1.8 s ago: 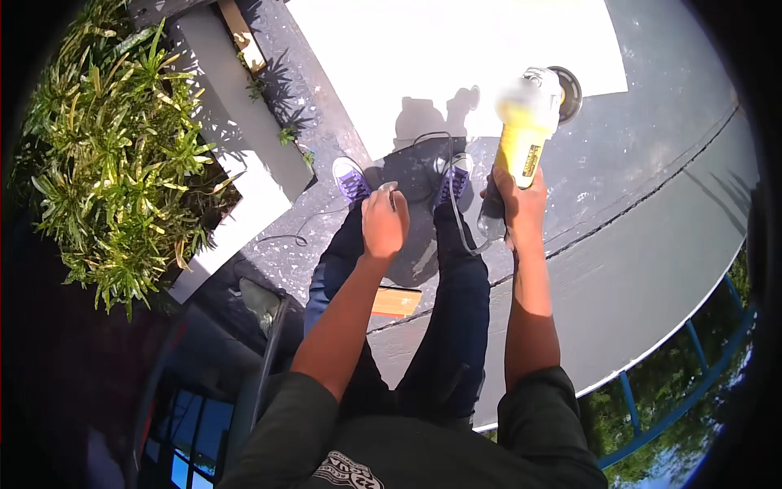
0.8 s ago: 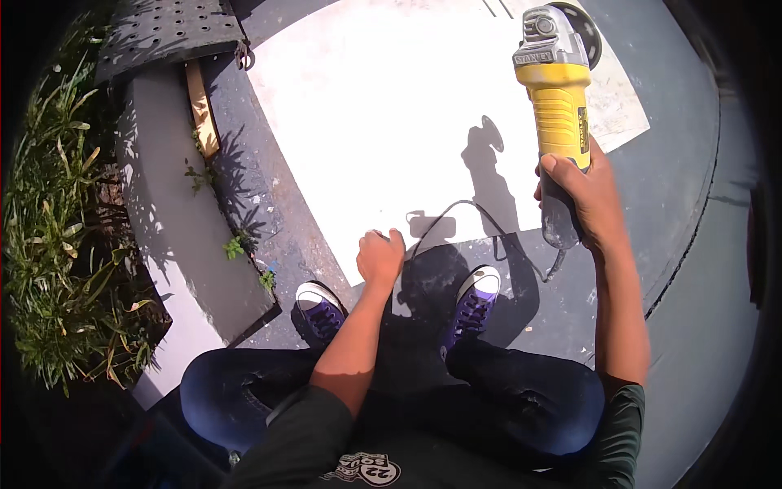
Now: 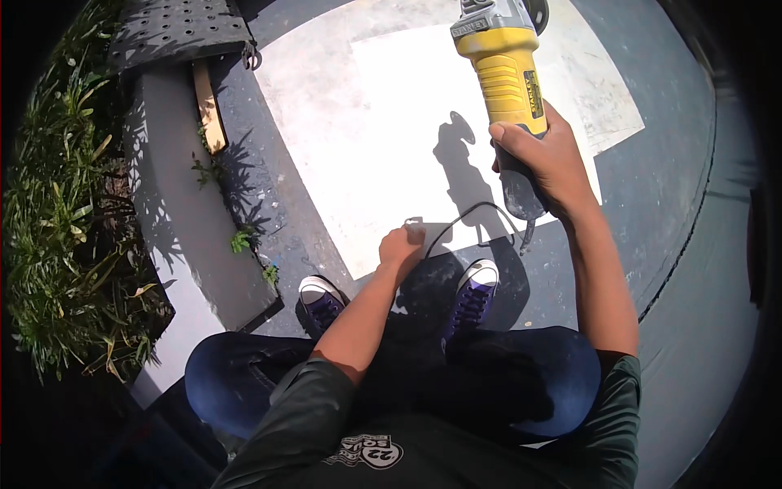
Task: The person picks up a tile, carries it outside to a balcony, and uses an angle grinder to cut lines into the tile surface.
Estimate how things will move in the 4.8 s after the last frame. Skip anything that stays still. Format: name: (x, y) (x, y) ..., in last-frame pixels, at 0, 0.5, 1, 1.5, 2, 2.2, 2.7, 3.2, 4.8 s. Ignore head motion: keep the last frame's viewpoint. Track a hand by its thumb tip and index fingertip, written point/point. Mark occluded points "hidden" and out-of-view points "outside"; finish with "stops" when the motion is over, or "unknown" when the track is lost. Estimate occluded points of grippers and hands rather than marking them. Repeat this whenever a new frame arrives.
yellow angle grinder: (510, 86) (469, 97) (404, 105) (399, 91) stops
left hand: (428, 229)/(414, 240) (434, 226)/(428, 236) (405, 95)/(407, 109) (399, 80)/(402, 95) stops
right hand: (495, 130)/(506, 119) (450, 130)/(464, 115) (403, 135)/(420, 126) (402, 116)/(416, 110) stops

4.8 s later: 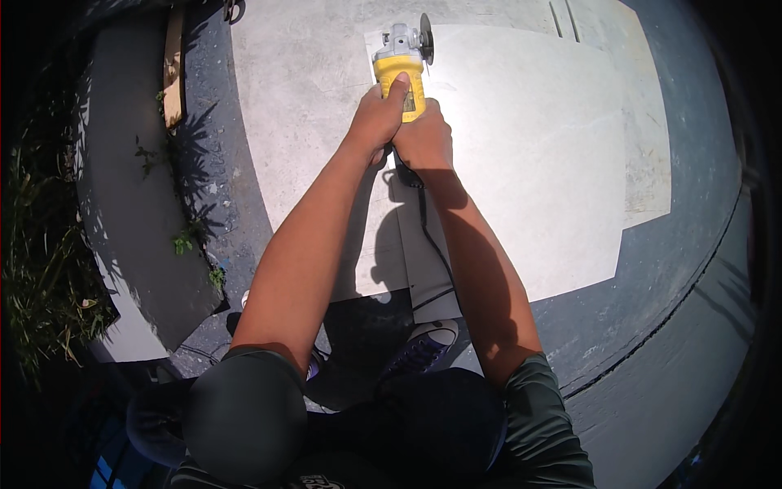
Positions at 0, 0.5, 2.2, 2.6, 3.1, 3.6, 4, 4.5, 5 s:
yellow angle grinder: (402, 83) (401, 82) (404, 97) (404, 101) (407, 105) (405, 102) (403, 89) stops
right hand: (391, 117)/(417, 115) (391, 119)/(415, 116) (399, 132)/(419, 127) (399, 139)/(420, 131) (400, 143)/(421, 137) (390, 137)/(419, 134) (389, 122)/(417, 119) (399, 119)/(418, 115) (398, 122)/(418, 117)

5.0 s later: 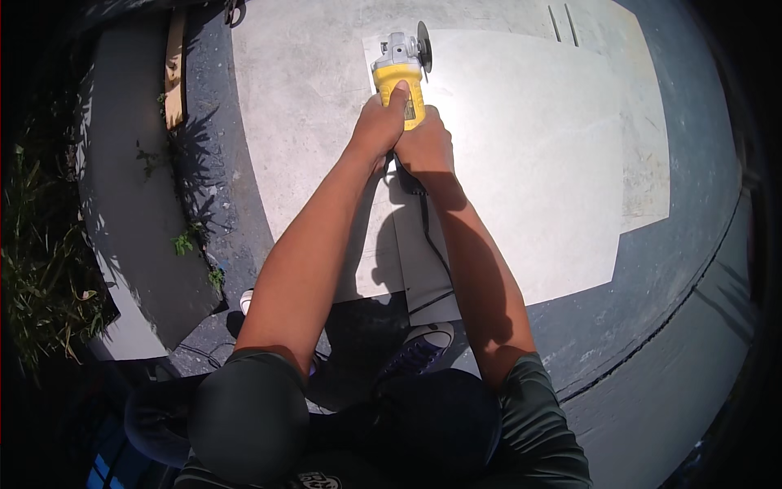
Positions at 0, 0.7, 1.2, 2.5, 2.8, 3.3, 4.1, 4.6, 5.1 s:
yellow angle grinder: (401, 90) (403, 104) stops
left hand: (404, 83)/(411, 100) (406, 97)/(405, 118) (407, 97)/(410, 119) (407, 102)/(410, 124) (407, 103)/(411, 124) (409, 98)/(409, 120) (409, 97)/(403, 116) stops

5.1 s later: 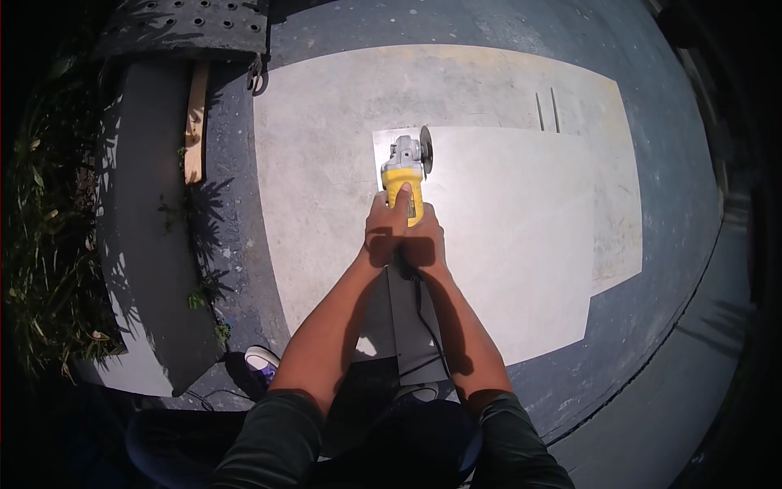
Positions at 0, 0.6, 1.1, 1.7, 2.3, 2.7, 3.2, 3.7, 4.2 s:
yellow angle grinder: (403, 191) (403, 189) (402, 195) (404, 196) (382, 193) (372, 186) stops
left hand: (406, 185)/(400, 200) (406, 183)/(401, 200) (404, 191)/(399, 204) (405, 192)/(398, 205) (381, 189)/(383, 194) (371, 183)/(378, 192) stops
right hand: (391, 215)/(413, 214) (390, 216)/(413, 214) (391, 219)/(412, 220) (396, 223)/(412, 223) (375, 228)/(396, 213) (365, 220)/(385, 211) (358, 216)/(386, 212) stops

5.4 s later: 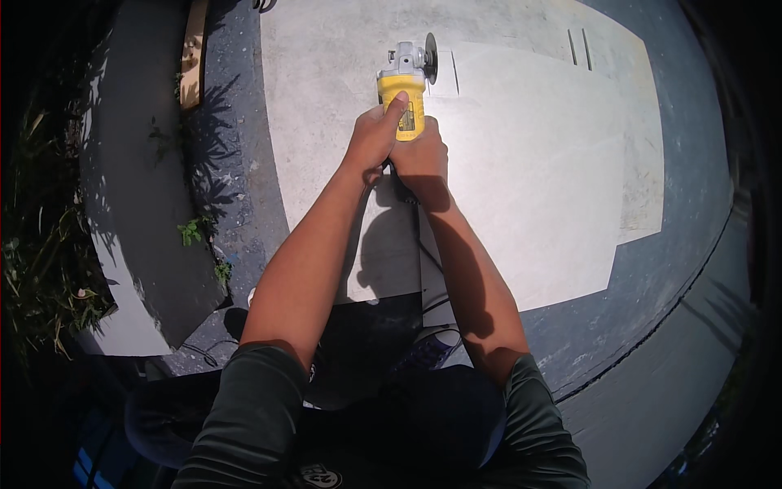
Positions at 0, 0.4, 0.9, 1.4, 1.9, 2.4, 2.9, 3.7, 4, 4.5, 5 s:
yellow angle grinder: (402, 101) (400, 101) (400, 103) (397, 105) (399, 110) (400, 115) (401, 118) (401, 113) (400, 92) stops
left hand: (403, 93)/(412, 109) (401, 94)/(411, 109) (402, 95)/(410, 111) (399, 97)/(408, 113) (401, 101)/(407, 120) (403, 106)/(410, 122) (403, 110)/(410, 127) (402, 107)/(408, 124) (402, 85)/(407, 104) stops
right hand: (383, 133)/(411, 130) (381, 132)/(411, 130) (381, 133)/(410, 132) (379, 137)/(409, 135) (380, 143)/(411, 141) (386, 148)/(411, 144) (385, 151)/(411, 147) (385, 143)/(412, 141) (380, 123)/(410, 124) stops

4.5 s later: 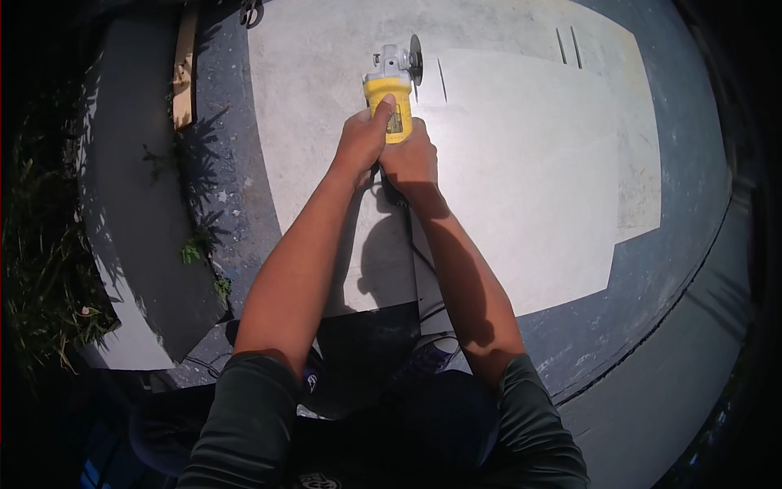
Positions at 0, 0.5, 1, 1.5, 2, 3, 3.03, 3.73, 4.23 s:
yellow angle grinder: (390, 105) (392, 104) (393, 104) (392, 106) (394, 112) (393, 118) stops
left hand: (394, 97)/(399, 115) (394, 97)/(400, 114) (393, 98)/(399, 114) (393, 99)/(400, 115) (395, 104)/(400, 121) (395, 110)/(400, 130) stops

